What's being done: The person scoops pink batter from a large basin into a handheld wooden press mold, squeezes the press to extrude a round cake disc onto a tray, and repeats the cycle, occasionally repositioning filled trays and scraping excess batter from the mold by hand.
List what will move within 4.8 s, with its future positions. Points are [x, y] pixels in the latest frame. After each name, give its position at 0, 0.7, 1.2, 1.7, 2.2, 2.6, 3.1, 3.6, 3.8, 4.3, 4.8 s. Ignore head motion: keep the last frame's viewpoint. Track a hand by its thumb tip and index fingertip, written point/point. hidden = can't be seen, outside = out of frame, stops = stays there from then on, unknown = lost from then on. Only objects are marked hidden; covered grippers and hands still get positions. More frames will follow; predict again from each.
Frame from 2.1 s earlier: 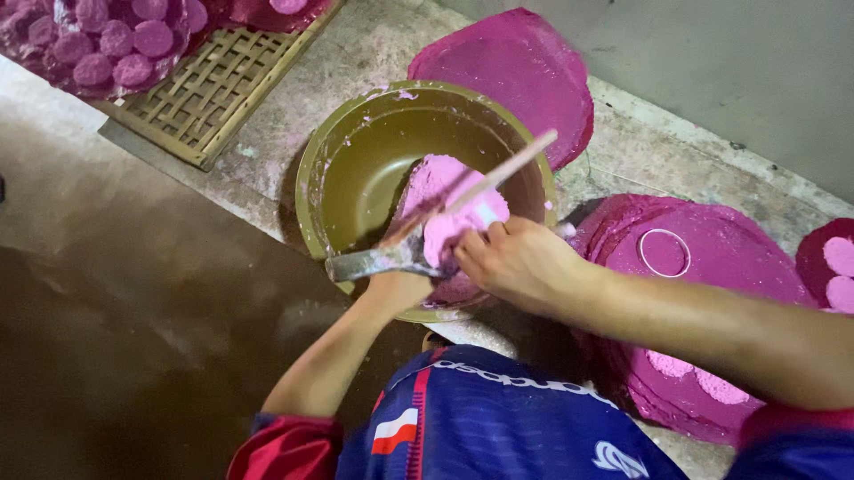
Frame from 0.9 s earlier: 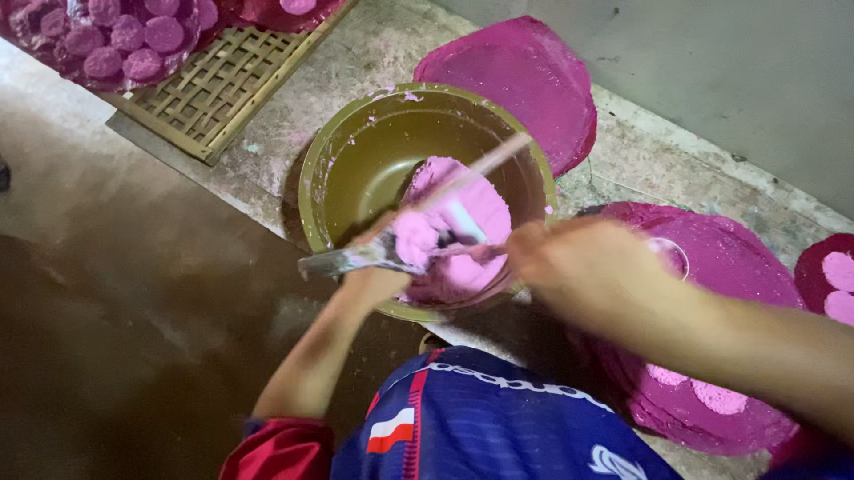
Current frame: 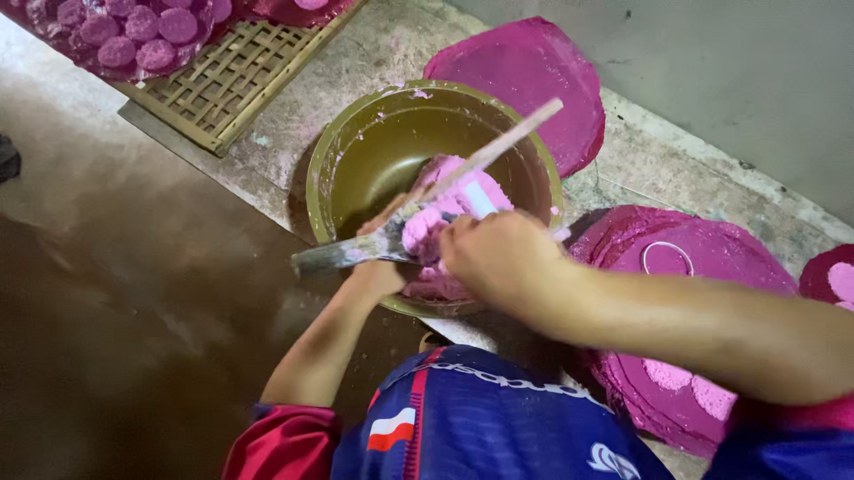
wooden dough press with brass nozzle: [407, 227] [386, 221] [360, 169] [305, 132] [547, 267] [592, 401] [695, 371] [847, 445] [830, 419] [830, 427] [699, 385]
thin batter-coated spatula: [447, 224] [459, 240] [434, 242] [435, 242] [407, 246] stops
white ring mold: [667, 264] [667, 264] [667, 264] [667, 264] [667, 264] [667, 264] [667, 264] [667, 264] [667, 264] [642, 324] [642, 325]
stack of round magenta mesh trays: [694, 320] [694, 320] [694, 320] [694, 320] [694, 320] [694, 320] [694, 320] [647, 315] [651, 316] [688, 317] [688, 317]
left hand: [432, 236]/[426, 186] [410, 217]/[405, 217] [395, 185]/[358, 139] [338, 158]/[326, 141] [505, 318]/[529, 280] [545, 407]/[572, 377] [629, 358]/[656, 331] [563, 248]/[564, 242] [555, 304]/[555, 286] [587, 348]/[605, 273] [630, 241]/[674, 257]
right hand: [467, 245]/[462, 227] [488, 255]/[489, 243] [475, 260]/[454, 227] [462, 268]/[440, 237] [648, 217]/[587, 157] [666, 462]/[648, 442] outside/[674, 391] outside/[743, 432] outside/[734, 409] outside/[730, 411] outside/[661, 426]

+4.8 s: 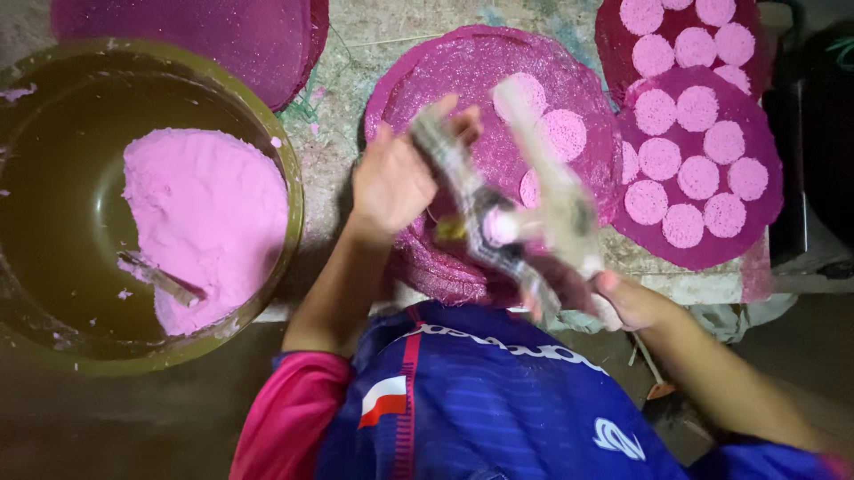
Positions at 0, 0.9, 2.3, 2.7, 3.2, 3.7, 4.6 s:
wooden dough press with brass nozzle: [527, 220] [494, 178] [477, 159] [468, 161] [624, 179] [689, 211] [502, 144]
white ring mold: [447, 201] [448, 202] [448, 202] [448, 202] [456, 200] [494, 162] [495, 170]
left hand: [380, 128]/[450, 107] [376, 116]/[385, 103] [371, 86]/[385, 83] [333, 69]/[374, 67] [454, 238]/[447, 153] [492, 196]/[488, 107] [379, 73]/[407, 90]
right hand: [607, 279]/[521, 268] [555, 196]/[541, 241] [527, 183]/[537, 224] [515, 194]/[501, 192] [672, 259]/[597, 196] [734, 286]/[648, 225] [543, 161]/[564, 209]

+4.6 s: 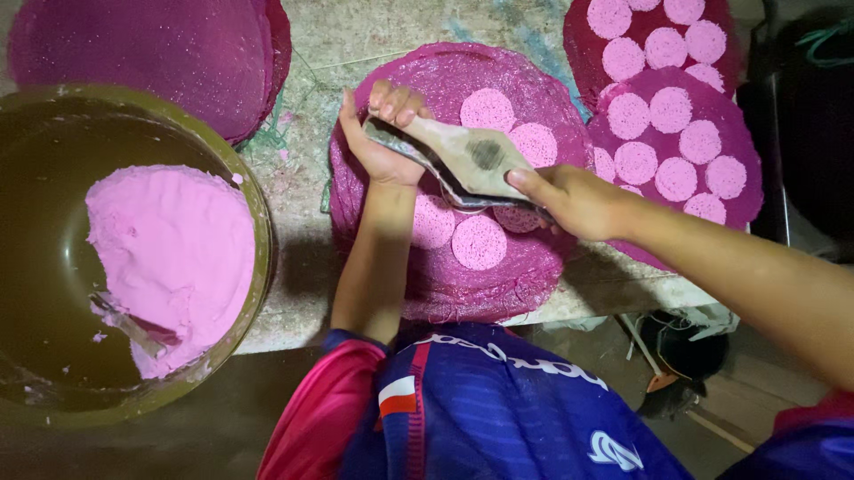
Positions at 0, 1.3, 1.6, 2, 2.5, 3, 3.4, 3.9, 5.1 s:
wooden dough press with brass nozzle: [474, 160] [487, 142] [491, 148] [617, 168] [607, 198] [411, 402] [388, 423] [133, 315] [136, 300]
thin batter-coated spatula: [133, 324] [133, 324] [133, 324] [133, 324] [133, 324] [133, 324] [133, 324] hidden [230, 263]
white ring mold: [467, 191] [467, 191] [467, 191] [467, 184] [388, 155] stops
left hand: [344, 96]/[374, 111] [377, 75]/[397, 90] [394, 103]/[406, 89] [480, 209]/[449, 142] [416, 191]/[372, 100] [405, 394]/[401, 372] [306, 407]/[312, 404] [183, 353]/[192, 343] [157, 284]/[51, 264]
right hand: [515, 176]/[541, 221] [524, 156]/[544, 179] [546, 181]/[530, 191] [652, 231]/[586, 218] [599, 256]/[569, 255] [492, 402]/[475, 331] [446, 449]/[452, 405] [142, 230]/[51, 218] [296, 228]/[272, 228]

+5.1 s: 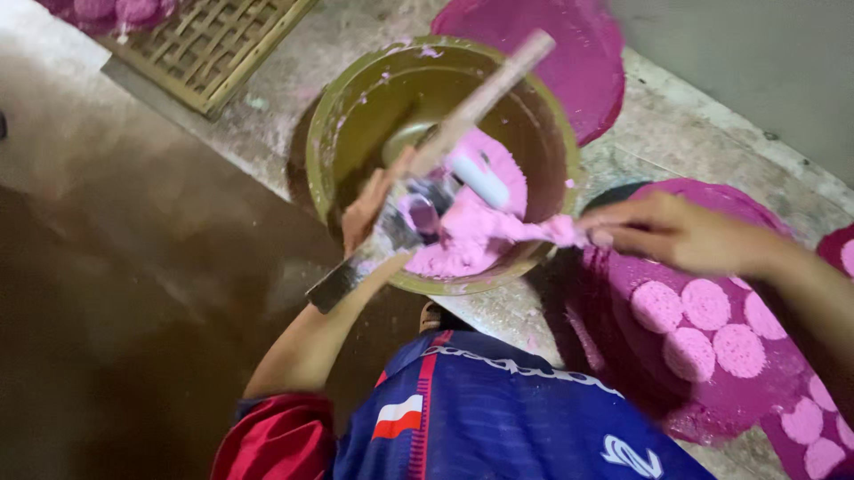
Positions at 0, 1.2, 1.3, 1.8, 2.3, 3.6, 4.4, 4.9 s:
wooden dough press with brass nozzle: [414, 207] [432, 168] [424, 169] [426, 181] [423, 219] [389, 157] [293, 177] [518, 251]
thin batter-coated spatula: [554, 232] [498, 213] [483, 232] [510, 228] [493, 242] [461, 218] [457, 195] [431, 220]
left hand: [428, 207]/[404, 147] [450, 187]/[421, 133] [438, 180]/[400, 126] [435, 174]/[409, 136] [436, 229]/[441, 227] [392, 172]/[372, 137] [330, 221]/[325, 202] [486, 306]/[506, 272]
right hand: [596, 241]/[559, 228] [516, 236]/[506, 204] [507, 254]/[497, 221] [536, 243]/[516, 218] [540, 262]/[536, 246] [484, 239]/[476, 216] [474, 220]/[461, 195] [619, 203]/[612, 111]

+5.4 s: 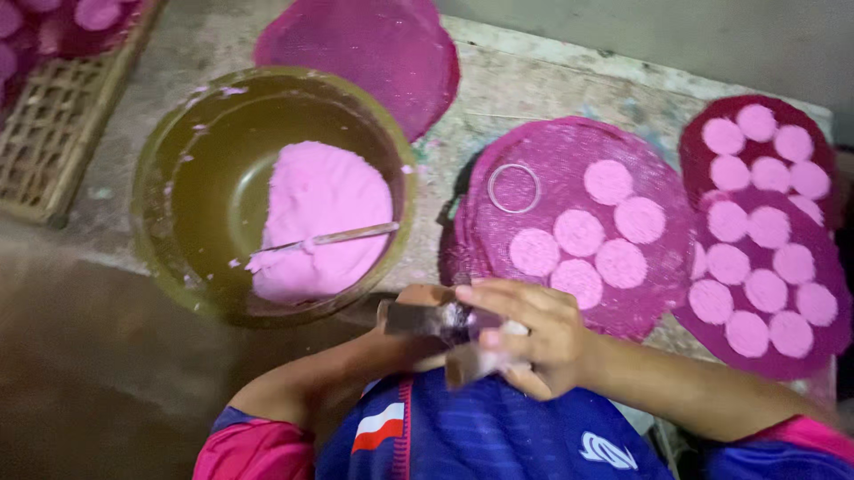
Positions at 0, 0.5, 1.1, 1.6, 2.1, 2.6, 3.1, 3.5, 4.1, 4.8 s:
wooden dough press with brass nozzle: [467, 333] [603, 265] [698, 271] [700, 270] [554, 275] [544, 218] [547, 213] [525, 213] [539, 203] [631, 210]
white ring mold: [514, 188] [514, 188] [514, 188] [509, 226] [512, 238] stops
left hand: [477, 361]/[492, 314] [519, 225]/[537, 177] [449, 225]/[449, 207] [497, 261]/[491, 192] [484, 178]/[528, 156] [439, 136]/[455, 146] [458, 141]/[471, 146] [439, 133]/[450, 142] [457, 123]/[469, 131] [503, 269]/[514, 196]
right hand: [499, 357]/[480, 332] [617, 367]/[580, 304] [646, 347]/[645, 291] [644, 348]/[639, 299] [622, 310]/[563, 335] [586, 240]/[595, 297] [584, 232]/[594, 259] [557, 235]/[566, 277] [573, 228]/[583, 257] [673, 268]/[604, 234]

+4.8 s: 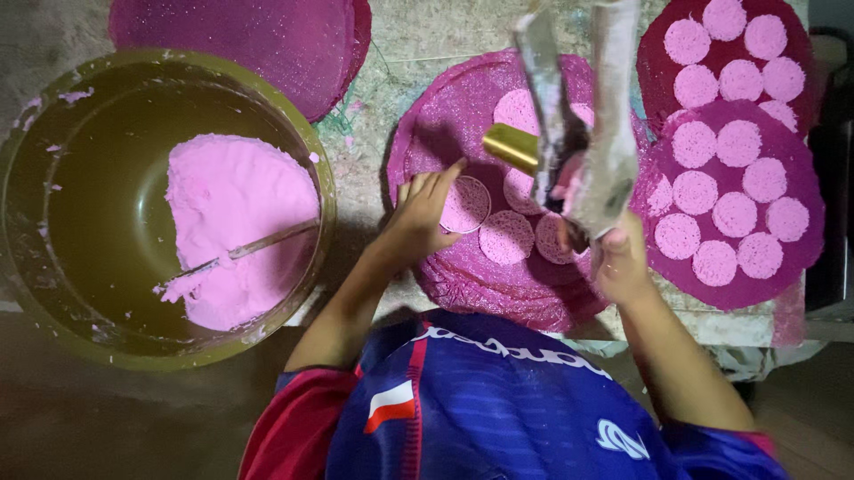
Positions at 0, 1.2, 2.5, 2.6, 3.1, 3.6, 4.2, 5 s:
wooden dough press with brass nozzle: [580, 167] [492, 119] [471, 101] [477, 105] [495, 92] [549, 76] [631, 137] [320, 63]
white ring mold: [463, 204] [464, 147] [464, 147] [464, 147] [464, 147] [464, 143] [460, 143] [383, 278]
left hand: [461, 237]/[459, 158] [349, 35]/[396, 47] [346, 28]/[384, 45] [346, 27]/[386, 43] [419, 64]/[466, 92] [442, 164]/[455, 122] [471, 173]/[446, 103] [399, 301]/[360, 244]
right hand: [626, 233]/[557, 193] [535, 121]/[543, 166] [507, 114]/[521, 136] [512, 116]/[525, 138] [527, 103]/[535, 134] [581, 114]/[552, 142] [650, 197]/[597, 184] [327, 94]/[357, 65]

